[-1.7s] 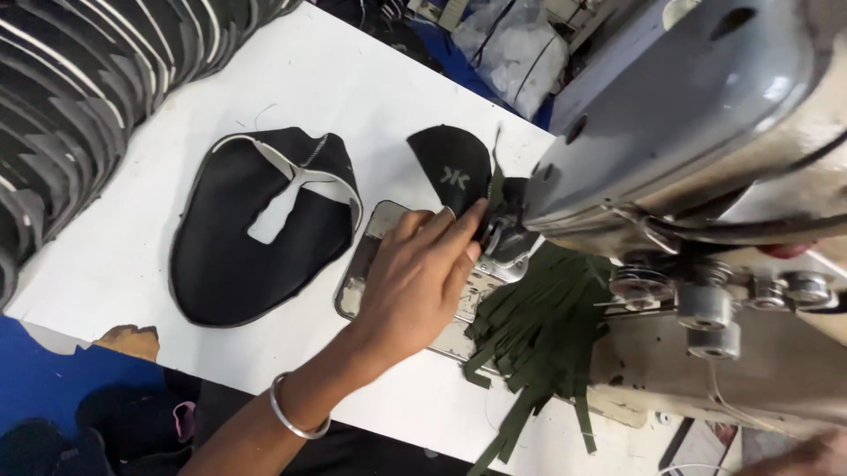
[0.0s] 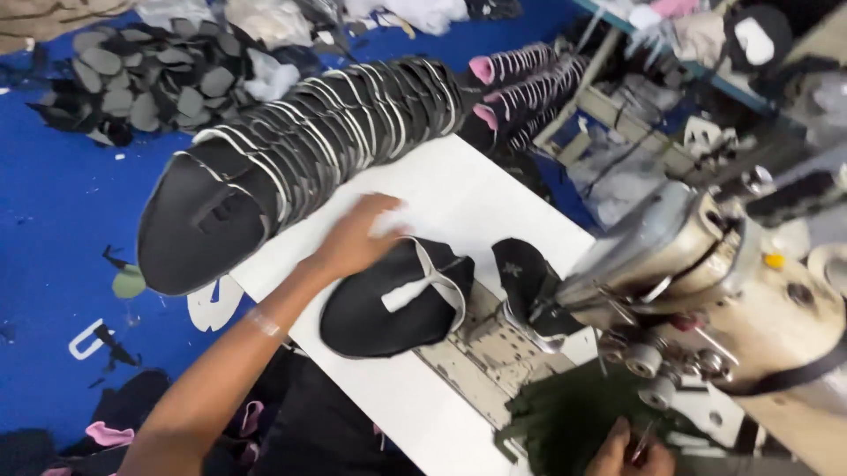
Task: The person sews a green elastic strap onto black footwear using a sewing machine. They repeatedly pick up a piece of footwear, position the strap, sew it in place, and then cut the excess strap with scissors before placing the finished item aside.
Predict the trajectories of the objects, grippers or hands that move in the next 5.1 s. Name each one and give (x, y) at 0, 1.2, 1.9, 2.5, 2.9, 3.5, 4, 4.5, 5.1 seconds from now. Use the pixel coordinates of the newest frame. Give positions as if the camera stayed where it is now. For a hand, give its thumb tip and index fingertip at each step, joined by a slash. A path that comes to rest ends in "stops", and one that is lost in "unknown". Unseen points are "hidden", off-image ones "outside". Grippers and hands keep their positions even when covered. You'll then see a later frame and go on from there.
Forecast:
black shoe upper: (394, 299) (504, 411) (507, 436) (504, 436) (520, 423) (519, 371) (521, 360) (527, 368) (517, 322)
red thread snips: hidden hidden (577, 423) (581, 429) (592, 403) (612, 353) (589, 379) (566, 404) (568, 386)
green elastic strap: hidden (519, 460) (505, 418) (505, 410) (510, 389) (535, 341) (551, 325) (572, 303) (543, 337)
left hand: (395, 227)/(391, 203) (520, 369)/(536, 355) (517, 403)/(526, 373) (516, 397)/(523, 368) (525, 370)/(529, 358) (553, 321)/(555, 309) (562, 316)/(556, 299) (527, 343)/(560, 326) (534, 360)/(545, 347)

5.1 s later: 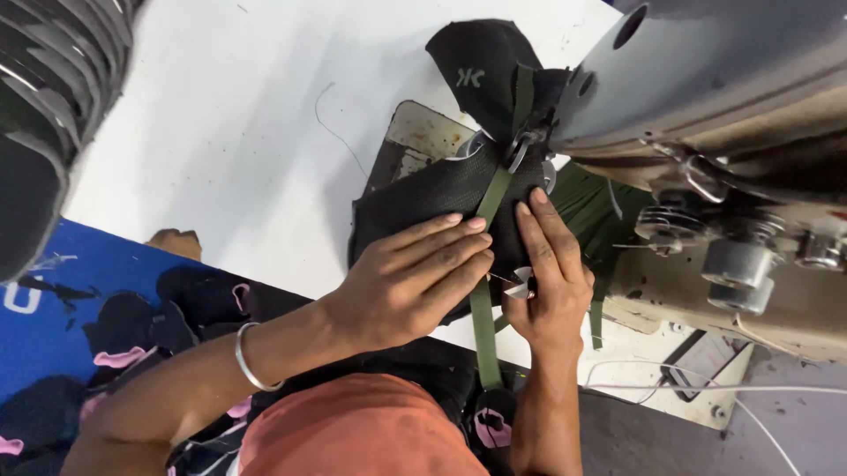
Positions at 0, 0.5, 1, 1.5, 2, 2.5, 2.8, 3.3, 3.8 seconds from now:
black shoe upper: (492, 77) (492, 77) (492, 77) (492, 77) (470, 53) (340, 121) (340, 121) (268, 72) (280, 26)
black shoe upper: (443, 218) (444, 263) (443, 264) (446, 246) (466, 267) (523, 231) (526, 227) (469, 196) (469, 196)
red thread snips: (519, 283) (521, 272) (523, 257) (524, 275) (568, 229) (599, 178) (556, 195) (468, 228) (451, 209)
green elastic strap: (483, 271) (473, 268) (484, 277) (468, 261) (505, 265) (565, 211) (560, 185) stops
left hand: (473, 275)/(485, 256) (466, 245)/(489, 222) (466, 259)/(482, 234) (464, 279)/(473, 267) (490, 150)/(499, 118) (478, 185)/(485, 148) (481, 186)/(482, 147) (396, 125)/(370, 75) (390, 131)/(379, 87)
right hand: (518, 258)/(524, 205) (507, 257)/(520, 196) (527, 252)/(523, 185) (493, 244)/(540, 212) (513, 220)/(553, 200) (553, 178)/(559, 160) (624, 196)/(643, 186) (497, 210)/(450, 249) (474, 172)/(444, 210)

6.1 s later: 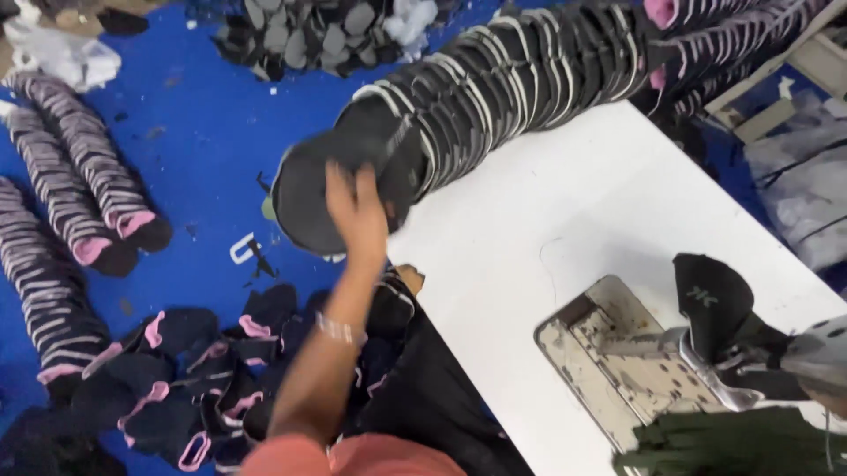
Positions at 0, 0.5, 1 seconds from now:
black shoe upper: (344, 185) (476, 376) (481, 355)
left hand: (369, 165)/(366, 163) (535, 339)/(504, 363) (537, 356)/(543, 325)

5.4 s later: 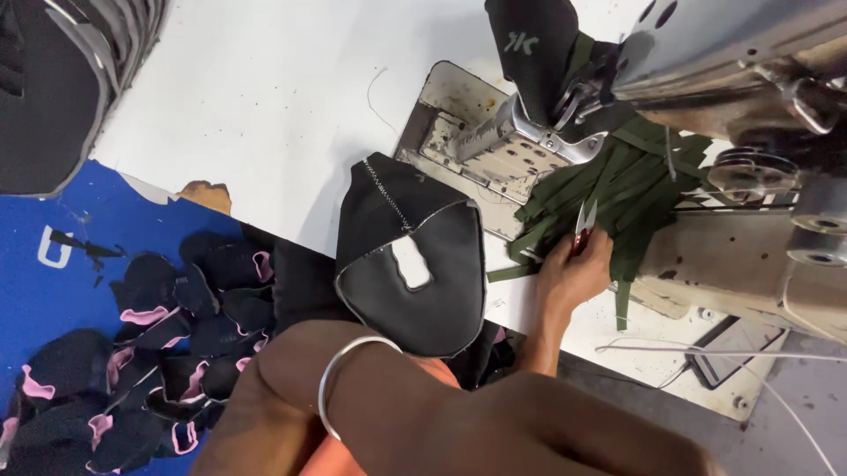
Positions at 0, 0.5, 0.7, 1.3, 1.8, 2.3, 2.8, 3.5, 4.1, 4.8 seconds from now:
black shoe upper: (410, 258) (410, 258) (410, 258) (410, 258) (449, 282) (457, 327) (467, 347) (479, 339) (479, 265) (485, 235)
red thread snips: (582, 227) (591, 232) (583, 231) (623, 235) (637, 227) (529, 337) (565, 294) (583, 287) (616, 204) hidden
green elastic strap: hidden hidden hidden hidden hidden (479, 331) (479, 352) (489, 345) (504, 259) (513, 217)
right hand: (574, 236)/(582, 233) (571, 242)/(582, 237) (576, 236)/(585, 232) (610, 226)/(623, 221) (621, 224)/(627, 231) (487, 341)/(495, 335) (512, 309)/(525, 292) (520, 289)/(534, 288) (546, 195)/(584, 200) (773, 251)/(834, 274)

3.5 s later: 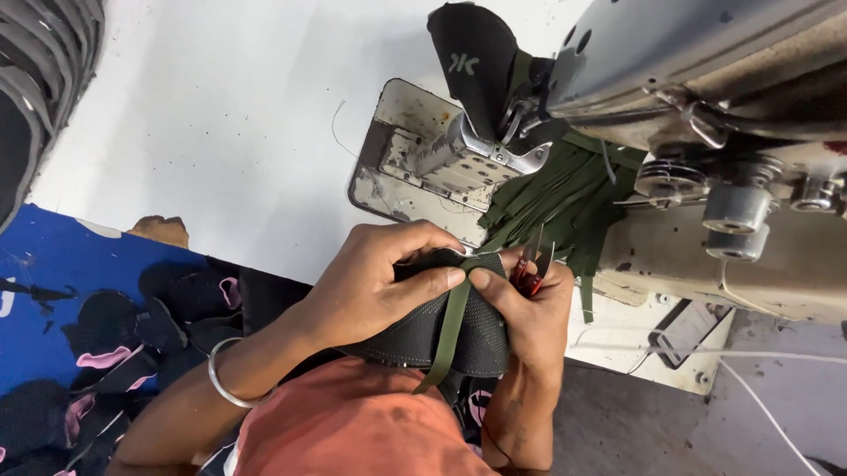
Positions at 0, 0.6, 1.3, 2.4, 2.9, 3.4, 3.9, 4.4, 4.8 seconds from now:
black shoe upper: (437, 324) (429, 256) (429, 229) (441, 179) (441, 210) (442, 215) (433, 222) (437, 235) (520, 210)
red thread snips: (532, 268) (551, 188) hidden (516, 235) (513, 221) (516, 214) (524, 265) (525, 220) (586, 156)
green elastic strap: (449, 331) (454, 246) (459, 206) (488, 156) (486, 222) (476, 223) (473, 226) (458, 229) (528, 163)
left hand: (457, 276)/(459, 257) (473, 182)/(470, 164) (476, 148)/(467, 134) (467, 225)/(483, 202) (465, 223)/(477, 202) (459, 217)/(477, 201) (456, 216)/(470, 203) (430, 150)/(458, 140) (476, 151)/(478, 115)
right hand: (476, 276)/(488, 274) (489, 185)/(523, 187) (688, 218)/(737, 233) (517, 229)/(517, 169) (528, 236)/(514, 153) (530, 232)/(517, 148) (505, 228)/(527, 188) (470, 189)/(513, 167) (541, 163)/(544, 137)

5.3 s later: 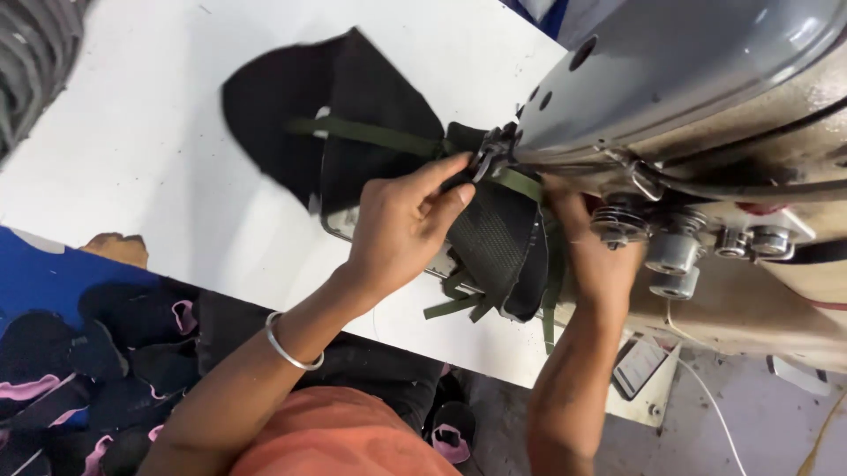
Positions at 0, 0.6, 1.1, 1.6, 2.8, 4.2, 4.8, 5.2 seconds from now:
black shoe upper: (331, 122) (356, 102) (325, 37) (414, 7) outside stops
black shoe upper: (500, 231) (504, 223) (504, 223) (504, 223) (466, 87) (446, 111) stops
black shoe upper: hidden hidden hidden hidden hidden hidden (255, 217) (269, 235)
red thread snips: (520, 233) (444, 272) (435, 232) hidden hidden (537, 293) (520, 263) (497, 264)
green elastic strap: (364, 134) (396, 121) (407, 129) (436, 52) hidden outside hidden hidden
green elastic strap: (523, 185) (480, 101) stops
left hand: (471, 191)/(467, 155) (380, 108)/(368, 75) (390, 116)/(378, 79) (416, 40)/outside (472, 174)/(478, 121) unknown
right hand: (558, 184)/(566, 175) (472, 248)/(424, 282) (465, 210)/(414, 242) (468, 250)/(419, 261) (805, 377)/(834, 390) (508, 280)/(508, 280) (481, 255)/(488, 249) (464, 262)/(468, 257)

